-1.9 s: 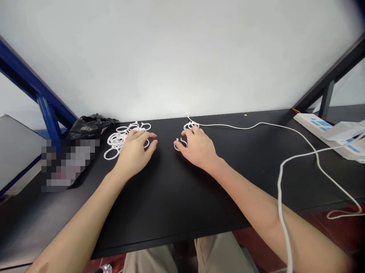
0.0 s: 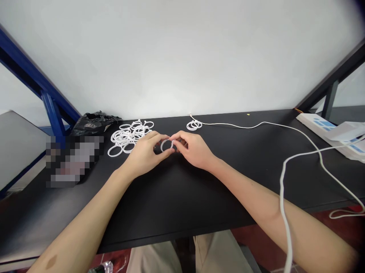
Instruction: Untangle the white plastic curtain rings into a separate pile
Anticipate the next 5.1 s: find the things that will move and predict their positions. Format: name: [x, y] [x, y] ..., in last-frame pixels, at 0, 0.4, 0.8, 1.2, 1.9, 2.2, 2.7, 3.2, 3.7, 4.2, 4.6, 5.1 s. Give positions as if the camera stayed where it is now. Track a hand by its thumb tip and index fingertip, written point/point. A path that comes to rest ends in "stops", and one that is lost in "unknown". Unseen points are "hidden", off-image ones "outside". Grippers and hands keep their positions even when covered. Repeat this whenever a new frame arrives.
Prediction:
white plastic curtain ring: hidden hidden [192, 128] [176, 127] [166, 143] [166, 144] [165, 145] hidden hidden hidden hidden hidden
white plastic curtain ring: hidden hidden hidden hidden [198, 125] [198, 125] [198, 125] [198, 125] [190, 130] [175, 141] [178, 145] [180, 142]
white plastic curtain ring: hidden hidden hidden hidden [192, 130] [192, 130] [192, 130] [192, 130] [187, 132] [169, 151] [173, 153] [174, 152]
left hand: [173, 149]/[170, 140] [172, 149]/[170, 140] [155, 136]/[152, 126] [159, 133]/[158, 129] [163, 138]/[164, 139] [168, 140]/[169, 134] [170, 149]/[169, 137] [150, 134]/[145, 125] [155, 137]/[155, 132] [169, 143]/[170, 139] [178, 154]/[173, 138] [179, 159]/[172, 152]
right hand: [174, 141]/[170, 142] [175, 141]/[169, 139] [196, 132]/[194, 132] [181, 135]/[179, 135] [174, 142]/[166, 137] [174, 140]/[168, 140] [173, 142]/[168, 144] [190, 133]/[190, 127] [191, 134]/[190, 135] [174, 138]/[176, 142] stops

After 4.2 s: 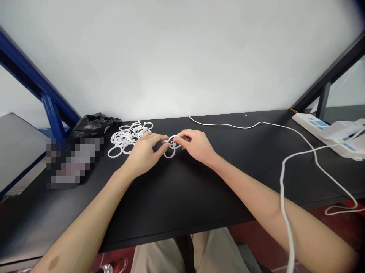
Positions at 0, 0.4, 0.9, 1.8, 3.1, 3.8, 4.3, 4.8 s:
white plastic curtain ring: [169, 151] [172, 153] [173, 151] [172, 154] [172, 154] [169, 153] [166, 144] [166, 143]
left hand: [169, 144]/[170, 140] [177, 154]/[173, 138] [178, 159]/[172, 152] [177, 147]/[174, 133] [171, 145]/[169, 135] [150, 136]/[143, 123] [171, 149]/[171, 135] [171, 148]/[170, 136]
right hand: [173, 139]/[175, 143] [174, 137]/[175, 143] [174, 136]/[174, 143] [176, 129]/[171, 140] [177, 138]/[168, 138] [178, 150]/[170, 149] [176, 142]/[169, 139] [175, 141]/[168, 138]

